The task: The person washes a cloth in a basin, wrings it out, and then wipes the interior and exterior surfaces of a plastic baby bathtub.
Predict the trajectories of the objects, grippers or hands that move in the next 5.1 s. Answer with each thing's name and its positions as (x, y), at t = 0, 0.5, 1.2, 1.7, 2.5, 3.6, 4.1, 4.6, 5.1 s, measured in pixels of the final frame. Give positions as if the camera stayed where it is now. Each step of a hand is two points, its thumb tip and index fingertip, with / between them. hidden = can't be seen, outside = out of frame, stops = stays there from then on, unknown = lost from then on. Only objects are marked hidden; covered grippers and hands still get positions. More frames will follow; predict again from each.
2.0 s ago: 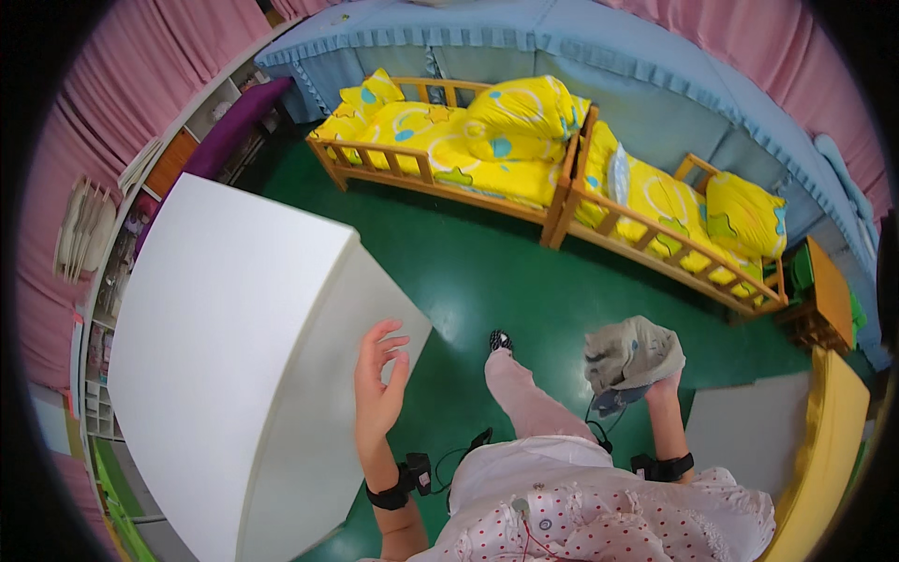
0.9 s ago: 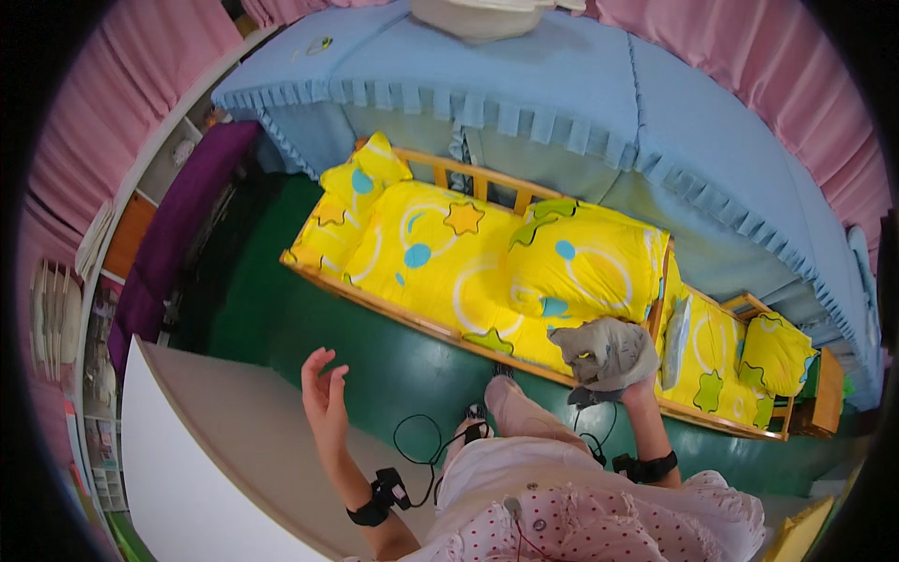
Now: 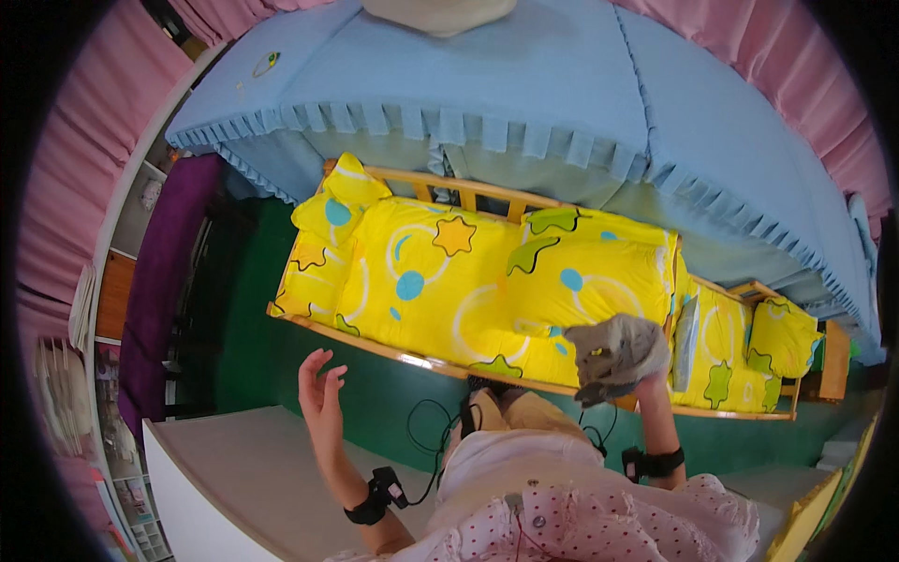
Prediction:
gray and blue patterned cloth: (615, 354) (615, 313) (551, 122) (533, 82) (491, 3) outside outside outside outside
cream plastic baby bathtub: (440, 11) (440, 11) (440, 11) (440, 11) (440, 11) outside outside outside outside
left hand: (332, 375)/(321, 354) (294, 356)/(293, 340) (338, 194)/(336, 187) (346, 88)/(345, 83) (306, 34)/(308, 30) (413, 13)/outside (401, 2)/outside outside outside
right hand: (657, 331)/(636, 320) (664, 278)/(641, 267) (579, 101)/(561, 101) (562, 82)/(543, 73) (470, 1)/outside outside outside outside outside

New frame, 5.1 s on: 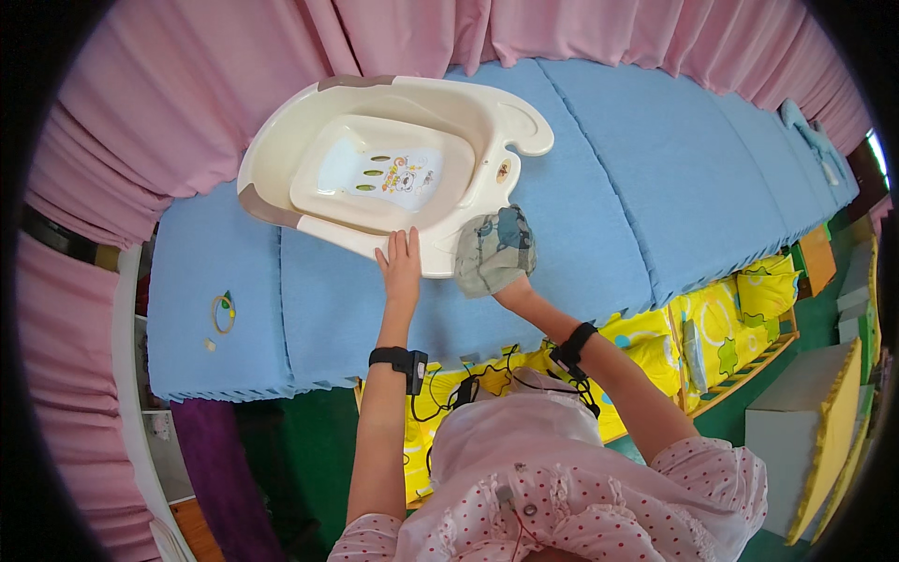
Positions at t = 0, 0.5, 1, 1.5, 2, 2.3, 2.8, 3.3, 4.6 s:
gray and blue patterned cloth: (496, 250) (556, 266) (584, 275) (572, 248) (575, 287) (565, 241) (552, 226) (595, 271) (612, 231)
cream plastic baby bathtub: (389, 169) (399, 198) (401, 211) (394, 216) (395, 211) (389, 212) (378, 219) (378, 217) (393, 230)
left hand: (408, 257)/(411, 230) (473, 295)/(469, 268) (480, 328)/(488, 292) (364, 336)/(351, 300) (353, 334)/(342, 300) (350, 334)/(337, 299) (337, 332)/(331, 303) (352, 325)/(344, 304) (339, 387)/(322, 356)
right hand: (480, 266)/(474, 243) (547, 269)/(549, 241) (592, 295)/(584, 273) (554, 272)/(550, 238) (551, 359)/(537, 340) (550, 239)/(543, 216) (550, 190)/(539, 173) (639, 253)/(627, 240) (607, 254)/(599, 220)

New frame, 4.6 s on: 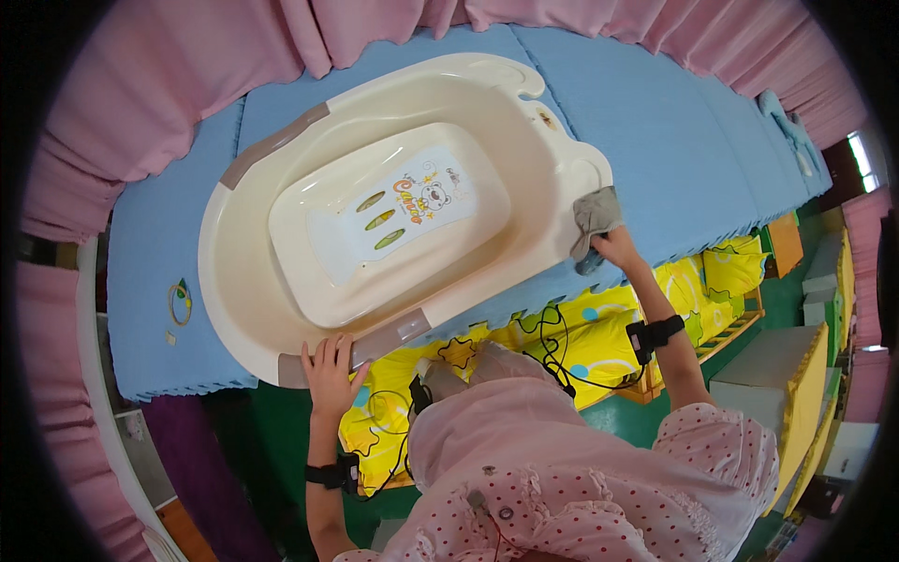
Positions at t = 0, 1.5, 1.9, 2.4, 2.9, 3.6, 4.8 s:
gray and blue patterned cloth: (594, 222) (458, 295) (574, 211) (435, 323) (573, 269) (594, 204) (528, 273)
cream plastic baby bathtub: (398, 215) (382, 218) (368, 226) (369, 222) (368, 223) (367, 216) (346, 229)
left hand: (360, 365)/(344, 338) (338, 371)/(326, 354) (337, 370)/(323, 356) (340, 372)/(323, 357) (337, 375)/(319, 360) (335, 377)/(317, 363) (334, 379)/(314, 368)
right hand: (590, 241)/(584, 212) (483, 304)/(469, 277) (571, 248)/(572, 224) (451, 356)/(431, 334) (615, 256)/(624, 243) (582, 210)/(592, 204) (485, 332)/(475, 303)

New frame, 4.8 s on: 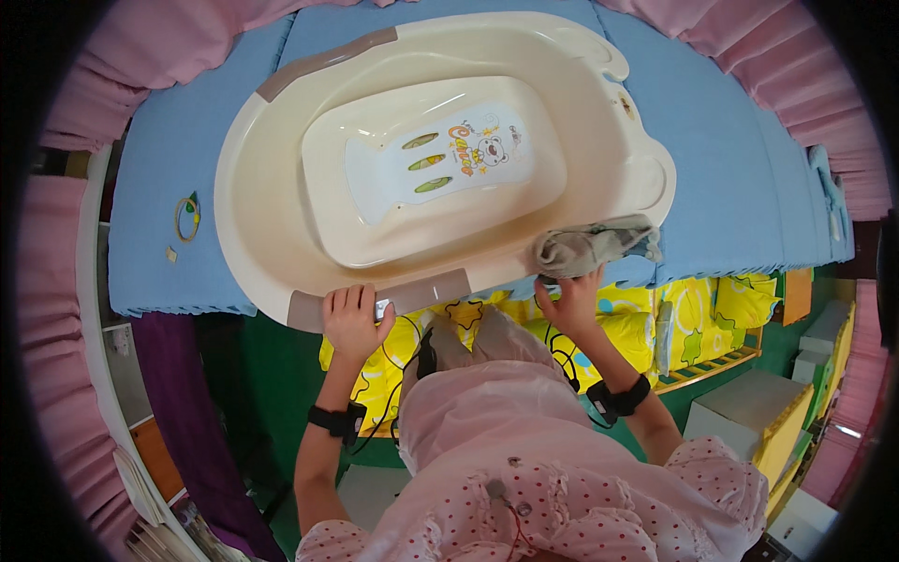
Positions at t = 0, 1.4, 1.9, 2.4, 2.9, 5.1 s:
gray and blue patterned cloth: (590, 247) (358, 285) (355, 288) (295, 283) (293, 284) (231, 356)
cream plastic baby bathtub: (440, 166) (419, 161) (419, 158) (429, 160) (434, 157) (404, 168)
left hand: (390, 302)/(372, 288) (282, 301)/(258, 276) (333, 318)/(292, 302) (244, 296)/(222, 284) (344, 327)/(331, 281) (228, 350)/(215, 339)
right hand: (540, 288)/(540, 260) (323, 319)/(304, 292) (535, 278)/(523, 240) (542, 258)/(533, 236) (407, 293)/(391, 266) (455, 323)/(440, 302)

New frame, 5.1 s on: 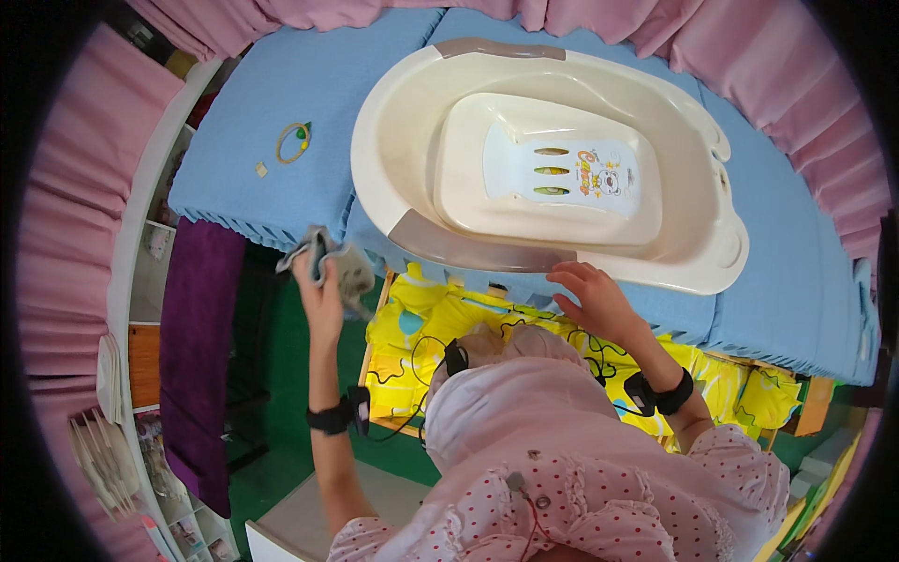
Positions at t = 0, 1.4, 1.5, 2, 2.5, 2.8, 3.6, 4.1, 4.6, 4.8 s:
gray and blue patterned cloth: (332, 266) (570, 273) (582, 277) (609, 316) (694, 302) (676, 289) (631, 286) (702, 325) (638, 320) (618, 290)
cream plastic baby bathtub: (548, 166) (572, 171) (574, 172) (577, 178) (567, 169) (555, 168) (564, 168) (563, 152) stops
left hand: (332, 258)/(322, 244) (618, 316)/(628, 313) (622, 331)/(633, 330) (615, 354)/(626, 347) (471, 265)/(485, 245) (380, 257)/(376, 221) (377, 257)/(375, 219) (381, 254)/(377, 216) (584, 337)/(623, 251) (552, 310)/(560, 259)
right hand: (561, 300)/(553, 278) (670, 313)/(682, 301) (668, 321)/(686, 307) (639, 328)/(632, 318) (726, 283)/(722, 281) (662, 244)/(661, 246) (589, 319)/(577, 307) (761, 305)/(755, 303) (742, 330)/(730, 319) (740, 235)/(724, 231)

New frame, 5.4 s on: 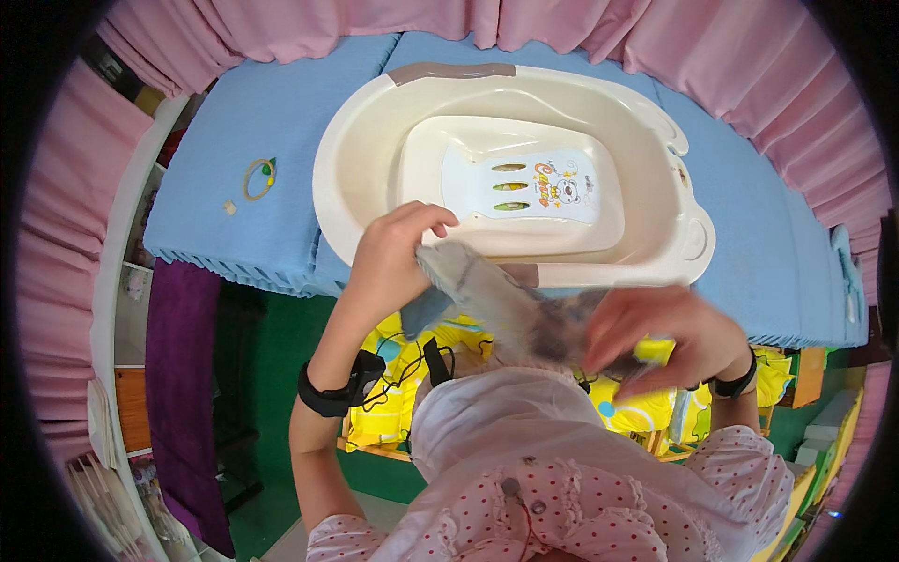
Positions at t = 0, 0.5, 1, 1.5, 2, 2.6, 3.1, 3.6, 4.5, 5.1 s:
gray and blue patterned cloth: (499, 302) (407, 290) (371, 272) (375, 291) (418, 256) (427, 216) (432, 164) (447, 277) (463, 291) (464, 297)
left hand: (446, 258)/(447, 228) (371, 250)/(363, 223) (356, 262)/(299, 180) (353, 291)/(270, 187) (345, 271)/(341, 238) (308, 211)/(307, 197) (311, 177)/(282, 188) (392, 336)/(377, 303) (387, 333)/(384, 331) (402, 329)/(403, 315)
right hand: (611, 373)/(592, 344) (478, 243)/(467, 252) (457, 215)/(419, 239) (452, 249)/(426, 252) (526, 174)/(537, 190) (537, 168)/(541, 188) (552, 170)/(564, 180) (530, 304)/(533, 279) (550, 331)/(556, 326) (538, 315)/(549, 314)

